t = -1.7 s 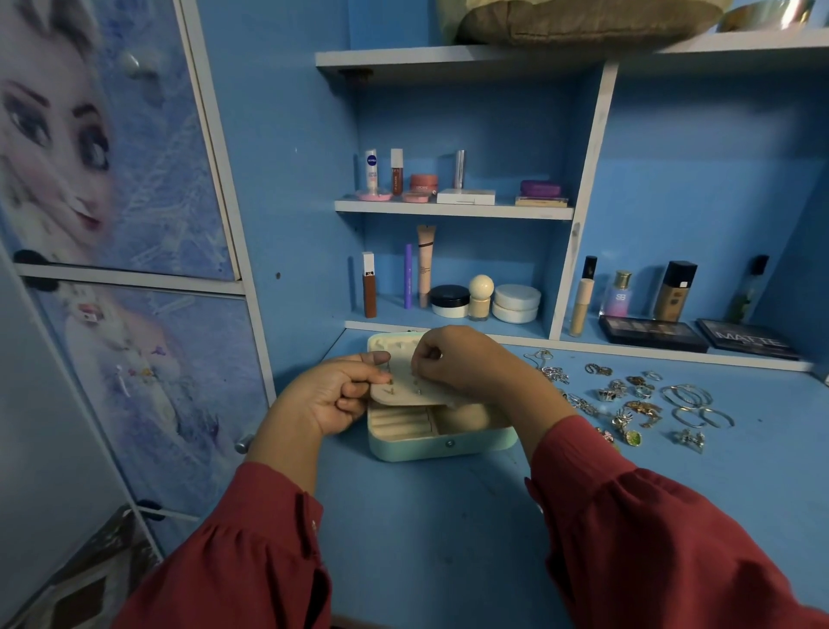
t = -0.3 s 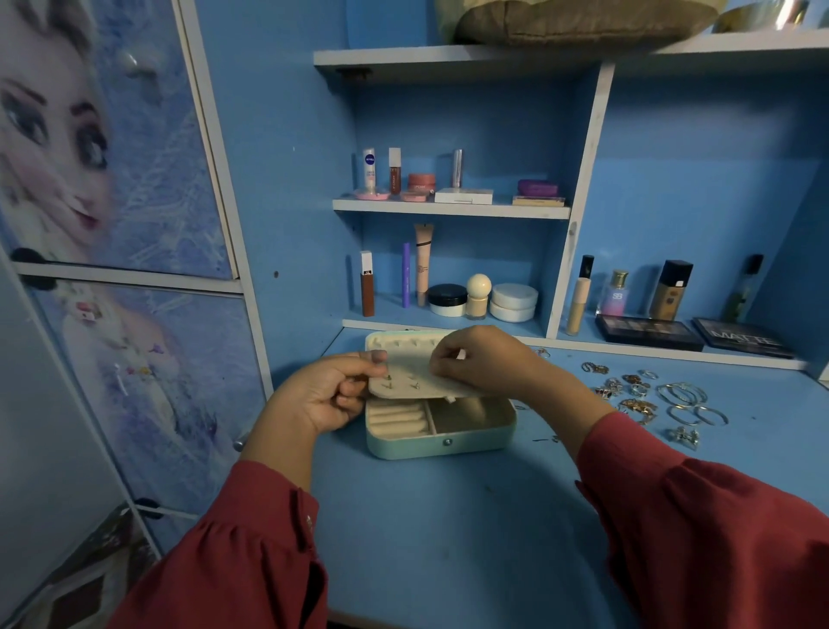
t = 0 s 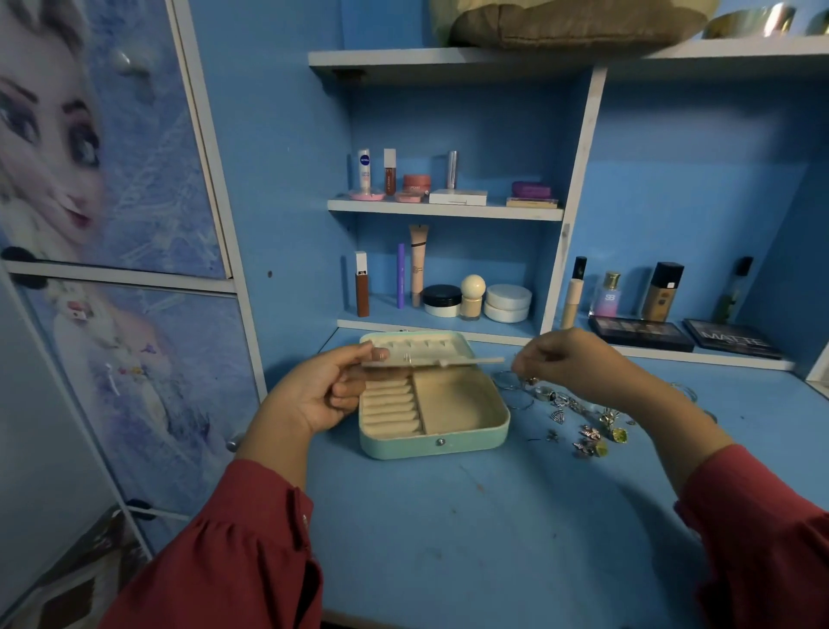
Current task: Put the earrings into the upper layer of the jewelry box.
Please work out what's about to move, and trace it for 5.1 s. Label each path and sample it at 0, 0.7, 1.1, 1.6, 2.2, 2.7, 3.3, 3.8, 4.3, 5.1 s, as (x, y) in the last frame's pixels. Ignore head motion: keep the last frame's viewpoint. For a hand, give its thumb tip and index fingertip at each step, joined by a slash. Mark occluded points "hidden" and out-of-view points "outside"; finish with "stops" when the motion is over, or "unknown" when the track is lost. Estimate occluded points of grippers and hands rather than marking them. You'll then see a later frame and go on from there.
mint jewelry box with cream earring flap: (431, 362) (423, 340) (422, 332) (421, 331) (420, 321) (419, 322) (419, 319) (419, 319) (420, 331) (430, 373)
small dark stud earring: hidden hidden (559, 424) (449, 373) (395, 355) (400, 352) (401, 354) (402, 355) hidden hidden
left hand: (377, 347)/(392, 356) (365, 333)/(389, 341) (359, 326)/(390, 343) (360, 325)/(385, 336) (365, 342)/(376, 345) (365, 342)/(377, 346) (377, 345)/(378, 351) (379, 351)/(371, 355) (363, 360)/(385, 353) (377, 369)/(377, 357)
right hand: (514, 364)/(512, 370) (583, 462)/(574, 448) (562, 429)/(561, 429) (449, 374)/(444, 371) (397, 354)/(395, 352) (405, 352)/(400, 348) (408, 352)/(412, 352) (411, 350)/(412, 353) (445, 346)/(434, 348) (544, 416)/(545, 415)

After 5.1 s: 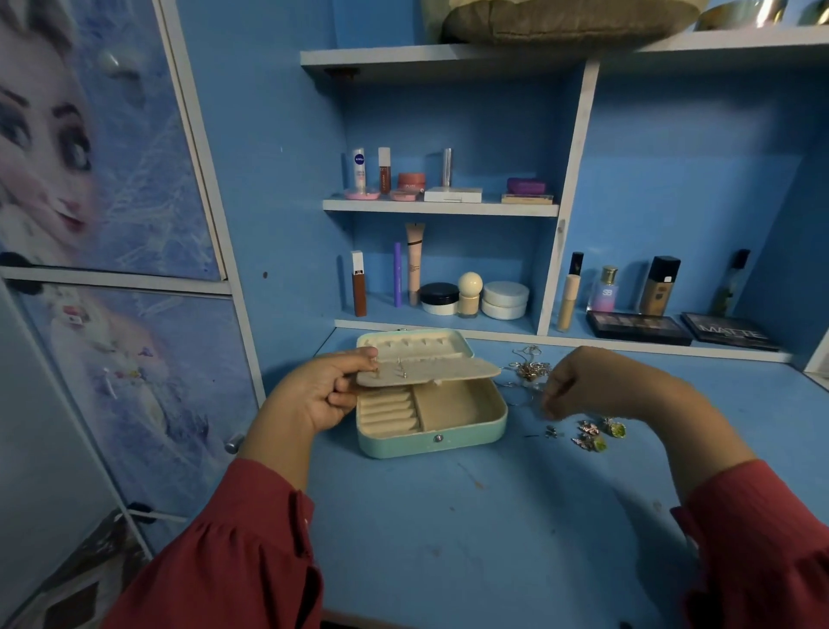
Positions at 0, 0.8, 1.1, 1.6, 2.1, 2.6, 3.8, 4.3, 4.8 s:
mint jewelry box with cream earring flap: (427, 371) (428, 375) (424, 367) (403, 377) (404, 376) (406, 375) (416, 379) stops
right hand: (542, 412)/(543, 411) (542, 392)/(553, 399) (448, 342)/(445, 351) (406, 351)/(410, 355) (402, 354)/(410, 356) (408, 348)/(411, 354) (403, 355)/(403, 358) (401, 355)/(395, 357) (401, 352)/(395, 358)

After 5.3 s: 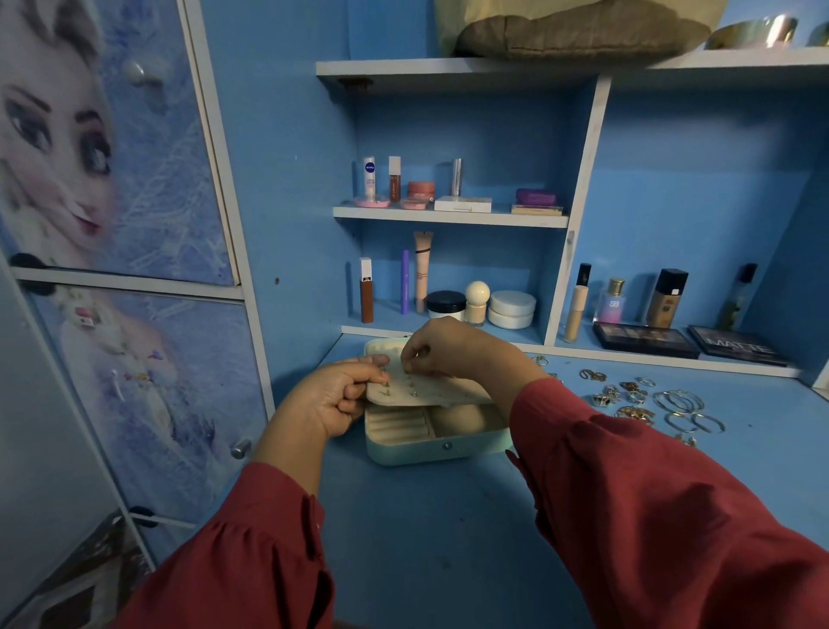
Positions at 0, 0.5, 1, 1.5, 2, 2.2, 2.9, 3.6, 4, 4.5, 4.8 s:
mint jewelry box with cream earring flap: (425, 388) (423, 388) (424, 387) (429, 337) (426, 333) (426, 333) (425, 333) (425, 334) (422, 335) (427, 337) (432, 348)
silver triangular stud earring: hidden hidden hidden hidden hidden hidden (541, 393) (436, 324) (430, 312) (434, 319) hidden
left hand: (384, 382)/(388, 364) (384, 380)/(388, 363) (385, 379)/(391, 364) (365, 327)/(392, 344) (370, 343)/(377, 342) (371, 343)/(376, 341) (370, 344)/(375, 342) (370, 345)/(374, 342) (370, 345)/(375, 342) (381, 316)/(380, 295) (405, 305)/(416, 285)
right hand: (410, 361)/(404, 366) (418, 364)/(408, 369) (419, 362)/(409, 368) (516, 366)/(504, 369) (496, 398)/(495, 395) (509, 385)/(515, 396) (551, 394)/(544, 400) (439, 325)/(435, 325) (433, 310)/(431, 309) (437, 313)/(450, 303) (446, 323)/(458, 321)

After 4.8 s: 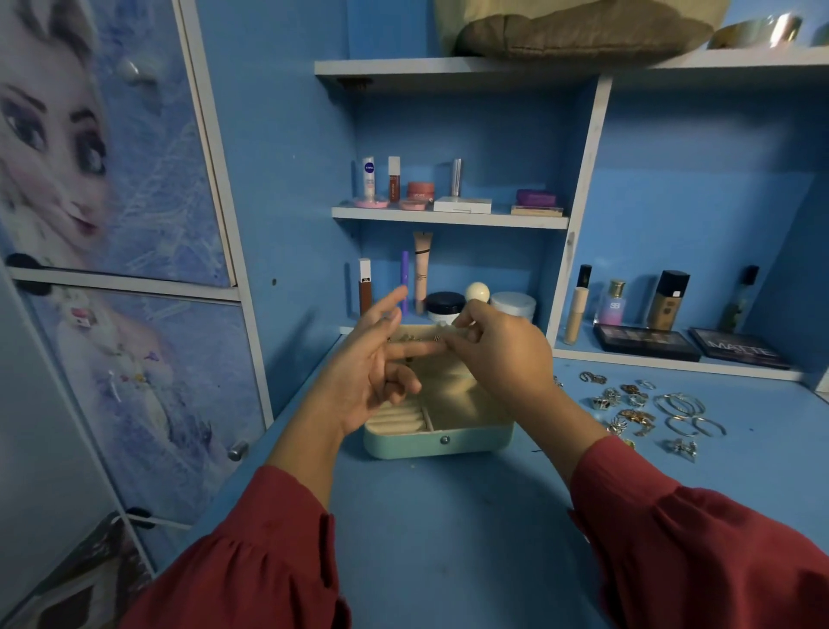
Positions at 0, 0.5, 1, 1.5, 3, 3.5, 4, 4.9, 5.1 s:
mint jewelry box with cream earring flap: (430, 350) (446, 370) (455, 384) (461, 385) (460, 386) (448, 387) stops
left hand: (403, 307)/(414, 287) (438, 356)/(443, 361) (441, 390)/(446, 378) (440, 398)/(441, 385) stops
right hand: (445, 325)/(457, 323) (455, 372)/(469, 371) (475, 398)/(472, 393) (568, 433)/(577, 437) (501, 382)/(507, 372) (440, 375)/(439, 359) (436, 381)/(436, 367) (449, 371)/(442, 378) (441, 368)/(439, 375)

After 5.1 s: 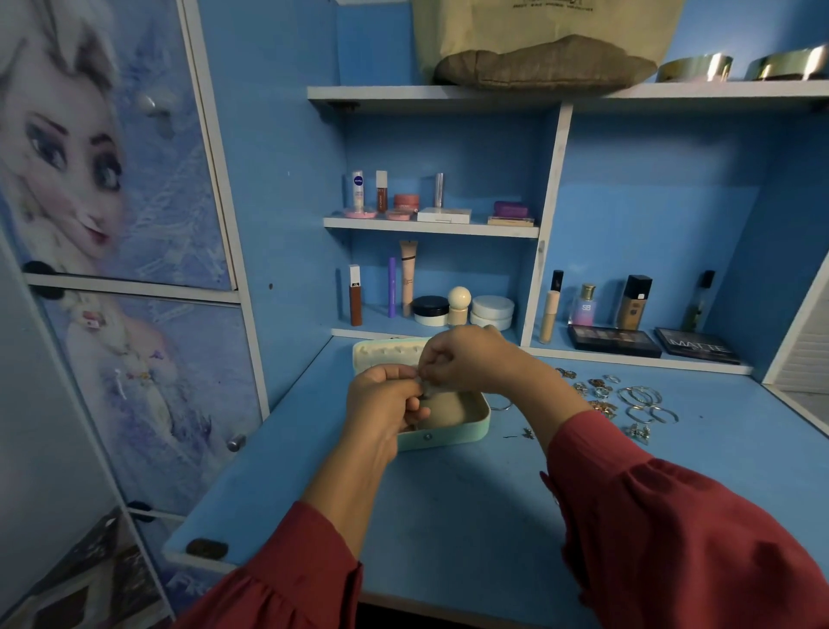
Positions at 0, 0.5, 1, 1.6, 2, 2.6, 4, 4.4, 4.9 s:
mint jewelry box with cream earring flap: (429, 385) (432, 388) (434, 389) (436, 390) (437, 391) (428, 356) (409, 334) stops
left hand: (421, 391)/(420, 377) (416, 394)/(418, 377) (412, 395)/(416, 378) (412, 397)/(414, 381) (407, 397)/(414, 379) (413, 338)/(400, 337) (360, 332)/(360, 329) stops
right hand: (422, 363)/(420, 369) (416, 373)/(418, 374) (418, 375)/(419, 375) (421, 378)/(420, 377) (421, 380)/(417, 377) (516, 359)/(512, 364) (561, 399)/(560, 401) (586, 412)/(566, 406) (585, 379)/(562, 376)

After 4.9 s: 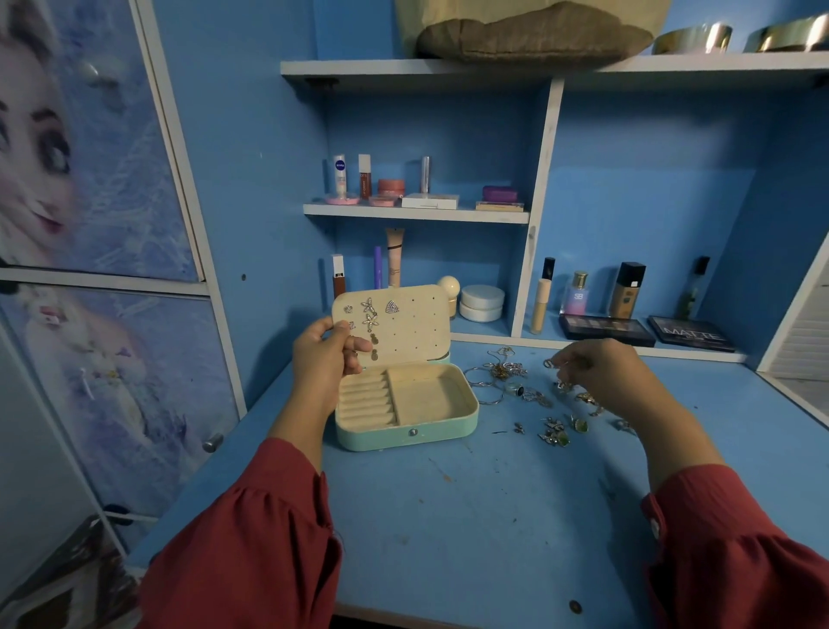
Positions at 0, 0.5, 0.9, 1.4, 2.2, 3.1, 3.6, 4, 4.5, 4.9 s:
silver triangular stud earring: hidden hidden hidden hidden (534, 403) (432, 325) (416, 309) (422, 308) (422, 308) (429, 314)
left hand: (343, 324)/(344, 322) (343, 325)/(344, 321) (343, 324)/(344, 322) (343, 325)/(345, 322) (343, 324)/(343, 320) (340, 312)/(350, 313) (339, 313)/(348, 311) (339, 314)/(348, 314) (341, 316)/(351, 314) (374, 307)/(359, 278)
right hand: (577, 370)/(553, 367) (575, 353)/(554, 348) (562, 382)/(549, 377) (557, 399)/(556, 398) (544, 402)/(537, 400) (440, 321)/(435, 325) (421, 301)/(419, 301) (427, 300)/(427, 299) (424, 300)/(431, 281) (430, 307)/(438, 295)

